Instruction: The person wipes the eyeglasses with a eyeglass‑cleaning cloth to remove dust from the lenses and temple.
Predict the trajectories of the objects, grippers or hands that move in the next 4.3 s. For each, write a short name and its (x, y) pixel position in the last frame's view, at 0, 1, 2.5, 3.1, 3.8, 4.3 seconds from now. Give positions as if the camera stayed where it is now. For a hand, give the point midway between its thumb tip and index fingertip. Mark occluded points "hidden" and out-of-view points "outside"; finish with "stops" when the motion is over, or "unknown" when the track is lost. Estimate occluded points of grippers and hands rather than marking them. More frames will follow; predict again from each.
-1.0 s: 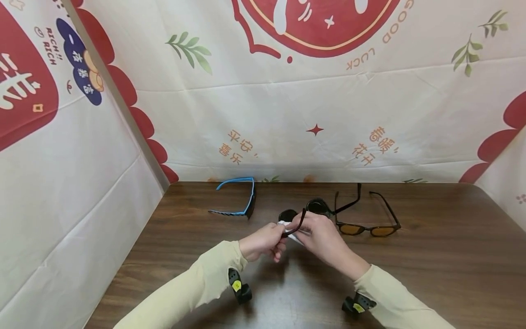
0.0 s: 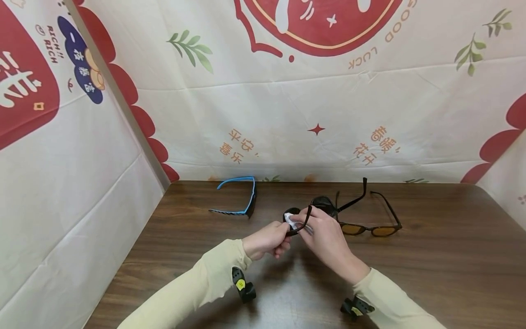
black sunglasses with dark lenses: (310, 211) (317, 211) (315, 228) (310, 229) (313, 235) (314, 227)
white cleaning cloth: (294, 223) (301, 230) (313, 251) (335, 249) (333, 234) (330, 241)
left hand: (297, 236) (299, 239) (298, 246) (292, 244) (297, 251) (298, 245)
right hand: (303, 223) (306, 220) (311, 244) (338, 234) (347, 220) (335, 227)

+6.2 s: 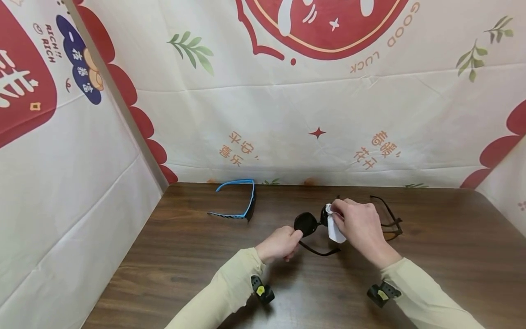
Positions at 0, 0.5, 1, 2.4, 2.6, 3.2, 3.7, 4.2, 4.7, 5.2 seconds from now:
black sunglasses with dark lenses: (319, 223) (318, 222) (321, 225) (313, 223) (308, 219) (290, 207) (294, 207) (302, 214) (313, 219) (310, 216)
white cleaning cloth: (334, 227) (340, 235) (338, 225) (330, 231) (336, 233) (374, 217) (356, 237) (351, 234) (350, 227) (346, 224)
left hand: (305, 243) (305, 241) (308, 245) (299, 242) (293, 238) (276, 225) (279, 225) (285, 231) (294, 237) (292, 234)
right hand: (342, 213) (342, 227) (348, 212) (342, 220) (348, 220) (385, 208) (367, 227) (361, 224) (360, 216) (357, 215)

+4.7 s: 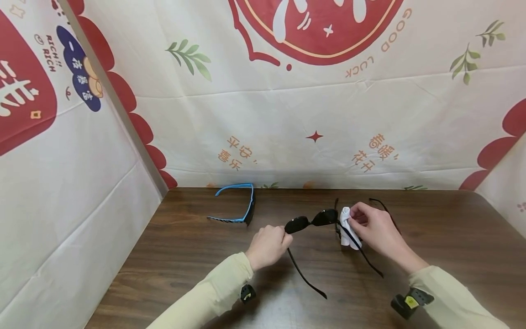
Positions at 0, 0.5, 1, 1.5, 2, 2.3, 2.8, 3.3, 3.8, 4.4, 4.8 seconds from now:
black sunglasses with dark lenses: (311, 222) (308, 219) (296, 209) (285, 200) (286, 200) (290, 202) (296, 206) (298, 207) (299, 206) (288, 203) (281, 199)
white cleaning cloth: (348, 229) (344, 227) (345, 235) (346, 241) (343, 248) (342, 241) (332, 225) (326, 215) (332, 228) (346, 245) (348, 252)
left hand: (292, 241) (290, 237) (280, 227) (272, 218) (273, 217) (275, 219) (281, 222) (283, 223) (281, 221) (272, 219) (269, 216)
right hand: (358, 219) (355, 218) (354, 226) (352, 229) (350, 237) (348, 231) (337, 214) (334, 206) (342, 218) (354, 235) (354, 241)

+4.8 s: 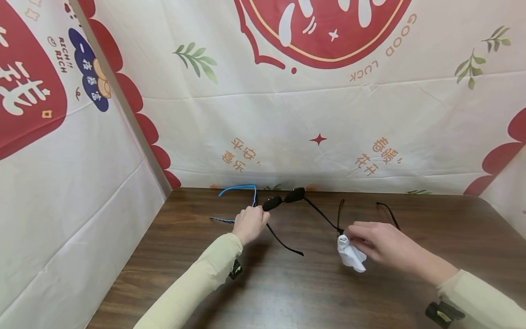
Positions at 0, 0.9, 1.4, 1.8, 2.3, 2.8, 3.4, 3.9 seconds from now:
black sunglasses with dark lenses: (284, 200) (293, 203) (299, 205) (301, 202) (300, 202) (295, 201) (296, 202) (301, 208)
white cleaning cloth: (350, 254) (296, 251) (287, 237) (289, 230) (291, 242) (320, 268) (315, 272) (296, 255)
left hand: (271, 217) (282, 222) (288, 222) (290, 222) (288, 221) (280, 219) (282, 220) (286, 226)
right hand: (356, 243) (305, 239) (301, 226) (301, 221) (305, 232) (324, 258) (320, 257) (302, 241)

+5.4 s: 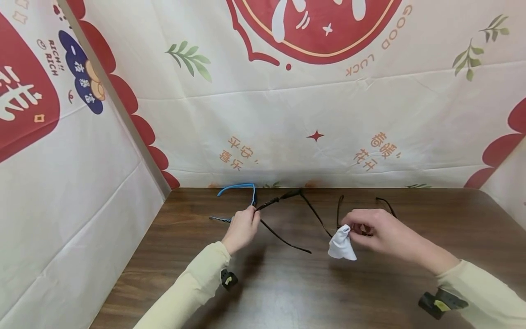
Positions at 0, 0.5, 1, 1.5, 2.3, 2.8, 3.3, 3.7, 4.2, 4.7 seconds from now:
black sunglasses with dark lenses: (279, 198) (276, 188) (291, 187) (306, 213) (304, 222) (299, 219) stops
white cleaning cloth: (341, 244) (353, 239) (362, 236) (378, 231) (400, 225) (389, 203) (384, 204) (392, 207) (390, 197) (392, 192)
sunglasses with amber lenses: (369, 235) (369, 235) (369, 235) (369, 235) (369, 235) (369, 235) (369, 235) (371, 233) (375, 210) (374, 200)
left hand: (267, 216) (263, 195) (280, 192) (292, 219) (284, 227) (321, 222) (350, 230) (348, 227) (355, 208) (355, 210)
right hand: (353, 232) (367, 228) (375, 226) (396, 222) (416, 218) (403, 196) (395, 196) (405, 199) (407, 189) (406, 183)

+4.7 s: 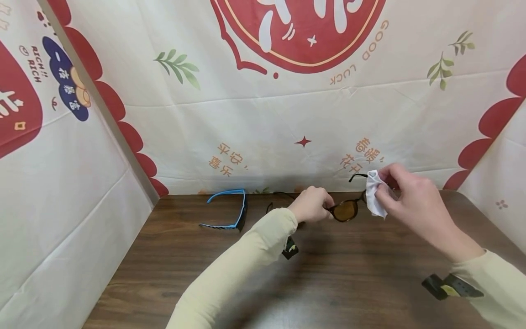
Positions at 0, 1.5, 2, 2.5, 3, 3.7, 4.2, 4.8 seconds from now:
white cleaning cloth: (376, 194) (305, 211) (292, 230) (302, 213) (295, 237) (292, 227) (311, 236) (322, 205)
sunglasses with amber lenses: (359, 202) (307, 208) (303, 206) (307, 210) (305, 213) (308, 219) (304, 220) (302, 229)
left hand: (342, 213) (302, 236) (296, 233) (300, 238) (296, 238) (300, 242) (291, 243) (285, 253)
right hand: (388, 185) (315, 215) (306, 231) (314, 217) (309, 238) (307, 228) (324, 238) (334, 209)

